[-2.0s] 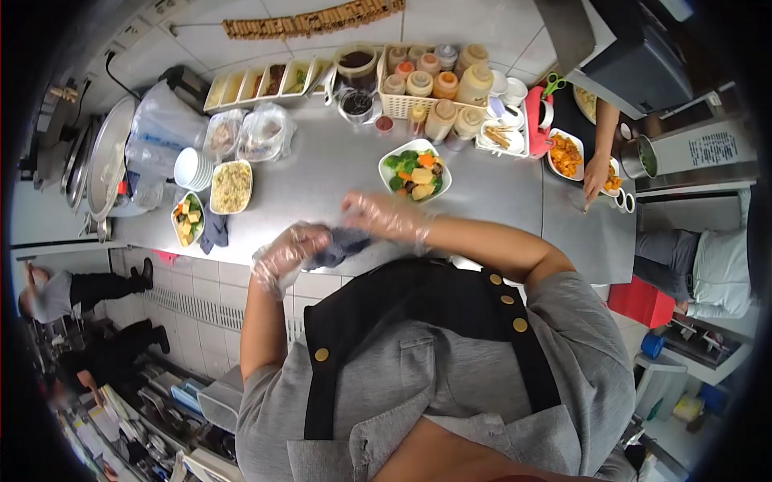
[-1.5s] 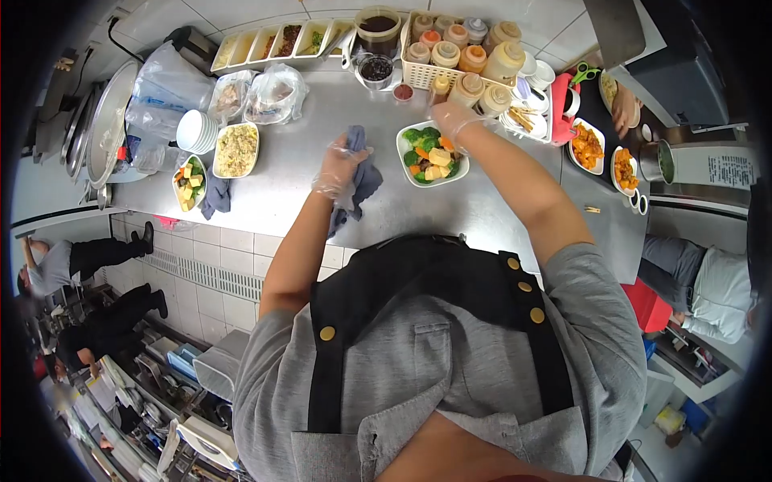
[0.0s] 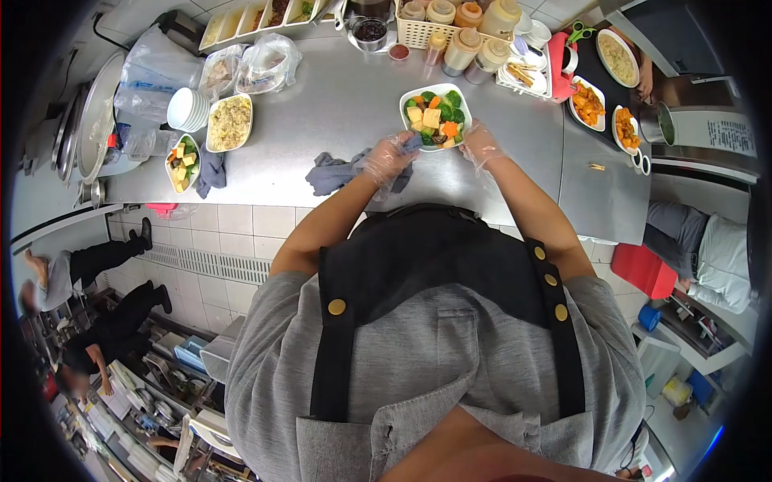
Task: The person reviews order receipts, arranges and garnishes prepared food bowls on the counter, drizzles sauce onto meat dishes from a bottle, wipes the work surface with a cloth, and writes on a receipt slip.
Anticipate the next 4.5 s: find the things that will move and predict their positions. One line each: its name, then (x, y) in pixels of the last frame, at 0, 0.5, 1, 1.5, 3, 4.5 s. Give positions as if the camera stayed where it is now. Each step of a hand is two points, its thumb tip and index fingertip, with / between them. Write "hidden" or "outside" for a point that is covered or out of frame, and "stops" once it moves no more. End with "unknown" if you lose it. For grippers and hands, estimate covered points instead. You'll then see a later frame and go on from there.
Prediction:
white bowl of vegetables and tofu: (435, 117) (439, 117) (441, 127) (440, 128) (442, 147) (458, 146)
blue-grey wiping cloth: (357, 166) (380, 167) (348, 179) (367, 144) (384, 153) (245, 209)
left hand: (417, 154)/(415, 140) (393, 151)/(399, 142) (360, 162)/(348, 165) (378, 115)/(367, 108) (378, 166)/(378, 147) (249, 201)/(232, 187)
right hand: (465, 132)/(460, 126) (461, 135)/(457, 133) (489, 121)/(490, 127) (446, 92)/(446, 91) (470, 128)/(466, 127) (487, 143)/(482, 142)

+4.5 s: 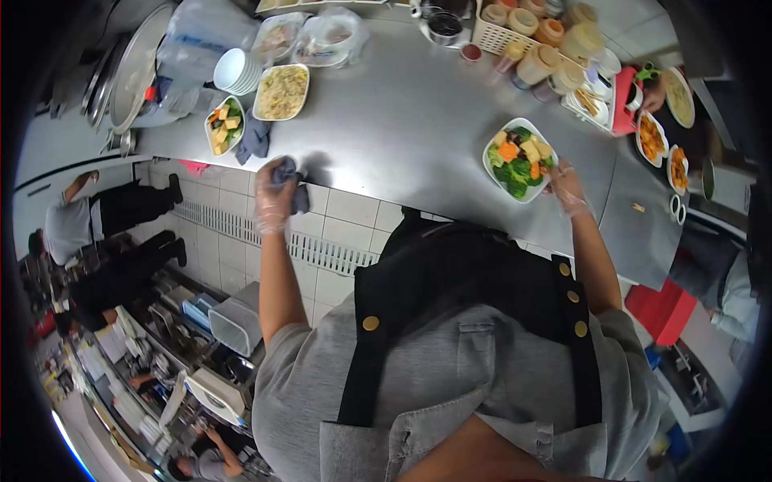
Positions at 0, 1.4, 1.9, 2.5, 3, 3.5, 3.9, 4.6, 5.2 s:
white bowl of vegetables and tofu: (520, 160) (501, 167) (503, 168) (503, 161) stops
blue-grey wiping cloth: (289, 184) (407, 118) (417, 120) (406, 121) (406, 121) (412, 125) (428, 145) (437, 129) (443, 127)
left hand: (297, 178)/(280, 160) (510, 131)/(501, 124) (477, 143)/(471, 137) (482, 127)/(480, 118) (491, 128)/(486, 119) (479, 144)/(467, 134) (451, 132)/(443, 121) (485, 132)/(493, 124) (469, 163)/(479, 155)
right hand: (550, 165)/(545, 162) (535, 156)/(531, 156) (536, 162)/(529, 160) (532, 139)/(532, 143) (531, 143)/(529, 145) (531, 145)/(528, 146) (531, 151)/(531, 150) (534, 154)/(533, 151) (532, 148)/(532, 154)

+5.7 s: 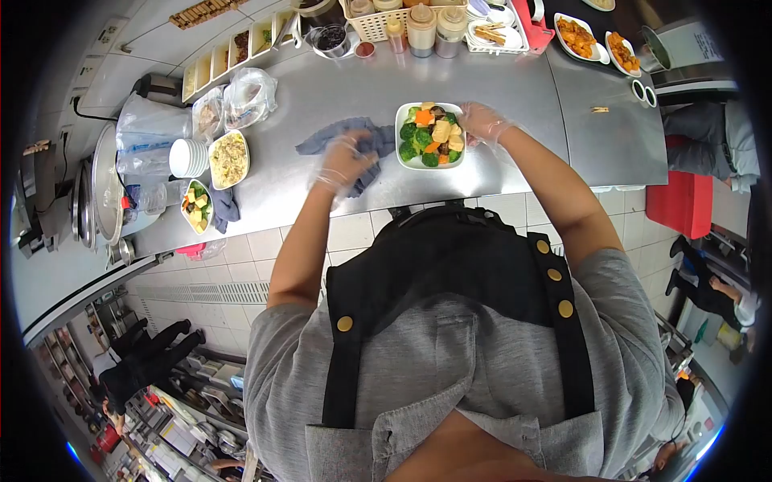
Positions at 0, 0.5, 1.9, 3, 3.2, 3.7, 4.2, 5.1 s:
white bowl of vegetables and tofu: (431, 135) (432, 135) (429, 139) (575, 149) (588, 165) (517, 138) (443, 131) (418, 129)
blue-grey wiping cloth: (356, 147) (366, 158) (372, 121) (481, 98) (526, 122) (329, 183) (300, 187) (395, 157)
left hand: (371, 156)/(372, 150) (404, 120)/(405, 111) (411, 107)/(406, 102) (520, 93)/(513, 73) (563, 134)/(568, 121) (330, 165)/(327, 154) (284, 172)/(270, 165) (373, 122)/(395, 112)
right hand: (457, 118)/(455, 120) (461, 118)/(459, 120) (457, 126)/(460, 127) (601, 165)/(595, 161) (614, 182)/(614, 179) (546, 144)/(543, 148) (476, 154)/(478, 167) (452, 129)/(450, 126)

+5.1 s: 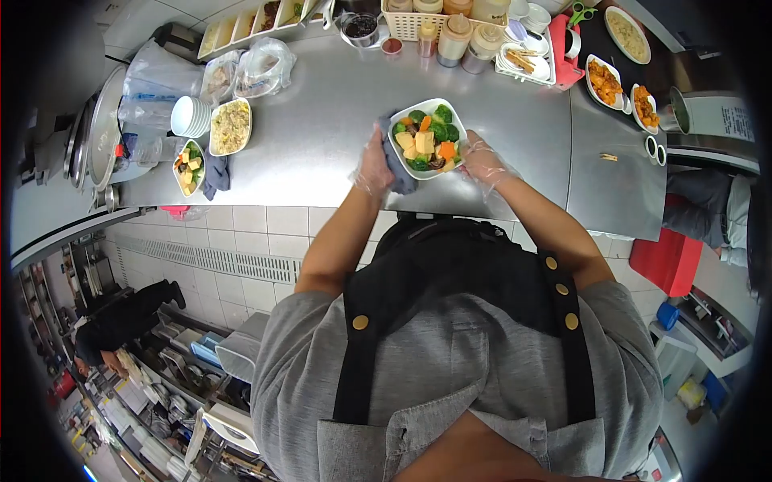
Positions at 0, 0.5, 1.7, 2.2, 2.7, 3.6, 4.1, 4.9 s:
white bowl of vegetables and tofu: (427, 139) (447, 126) (581, 130) (586, 125) (586, 125) (586, 125) (586, 125) hidden
white bowl of vegetables and tofu: (189, 167) (189, 167) (189, 167) (189, 167) (189, 167) (423, 137) (466, 148) (468, 155)
blue-grey wiping cloth: (397, 160) (401, 176) (378, 119) (370, 124) (370, 124) (370, 124) (373, 115) (413, 92)
left hand: (383, 122)/(408, 117) (403, 137)/(425, 143) (397, 132)/(373, 94) (226, 189)/(226, 195) (198, 180)/(201, 177) (389, 139)/(389, 127) (401, 127)/(389, 125) (477, 111)/(475, 106)
right hand: (461, 146)/(458, 142) (481, 136)/(478, 128) (590, 155)/(591, 152) (592, 167)/(587, 173) (502, 121)/(501, 129) (483, 121)/(475, 130) (516, 141)/(508, 147) (487, 116)/(490, 110)

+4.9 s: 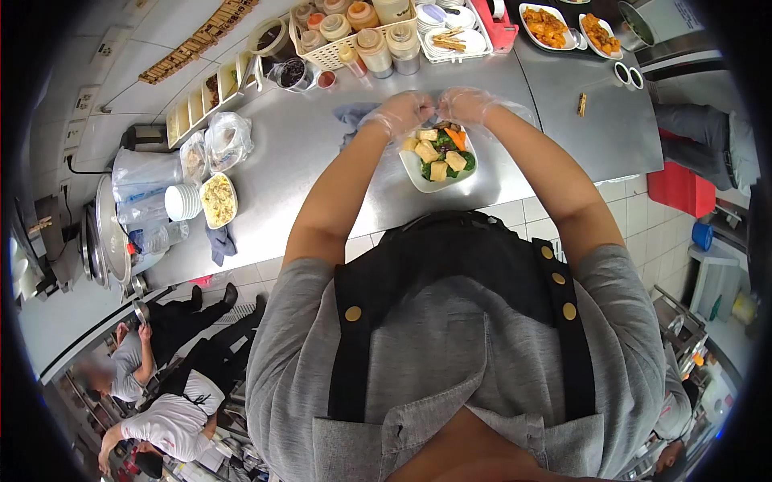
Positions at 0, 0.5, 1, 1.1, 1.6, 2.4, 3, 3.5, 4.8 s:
blue-grey wiping cloth: (359, 119) (360, 142) (373, 136) (373, 136) (370, 128) (353, 124) (350, 125) (351, 127) (368, 159)
left hand: (428, 112)/(425, 108) (370, 116)/(367, 111) (378, 98)/(374, 99) (373, 113)/(369, 114) (394, 110)/(385, 103) (424, 123)/(418, 118) (419, 130)/(417, 123) (423, 131)/(421, 127) (369, 121)/(363, 118)
right hand: (440, 113)/(443, 105) (455, 120)/(454, 115) (443, 122)/(445, 118) (444, 123)/(446, 117) (443, 126)/(446, 117) (447, 123)/(448, 122) (447, 126)/(448, 126) (448, 127)/(450, 127) (465, 131)/(470, 127)

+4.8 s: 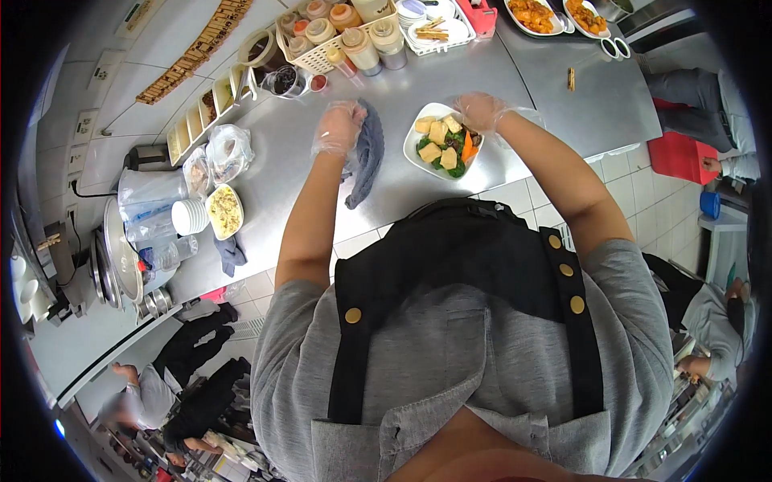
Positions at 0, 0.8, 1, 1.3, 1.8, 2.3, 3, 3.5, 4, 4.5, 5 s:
white bowl of vegetables and tofu: (443, 141) (443, 141) (444, 141) (443, 142) (445, 146) (446, 147) (443, 149) (442, 147) (439, 145) (430, 138) (466, 117)
blue-grey wiping cloth: (365, 153) (373, 166) (371, 165) (362, 156) (371, 172) (369, 172) (369, 152) (372, 155) (374, 174) (371, 156) (346, 135)
left hand: (363, 117)/(357, 115) (414, 134)/(416, 128) (410, 143)/(411, 139) (410, 154)/(407, 153) (372, 152)/(359, 140) (367, 139)/(356, 138) (415, 119)/(413, 116) (405, 141)/(413, 137) (389, 175)/(383, 160) (393, 158)/(390, 151) (365, 150)/(342, 129)
right hand: (458, 116)/(463, 112) (457, 117)/(461, 116) (458, 116)/(461, 116) (457, 116)/(460, 115) (474, 133)/(482, 139) (474, 125)/(469, 124) (465, 146)/(465, 141) (469, 141)/(468, 132) (464, 149)/(464, 150) (456, 148)/(454, 151) (492, 136)/(491, 141)

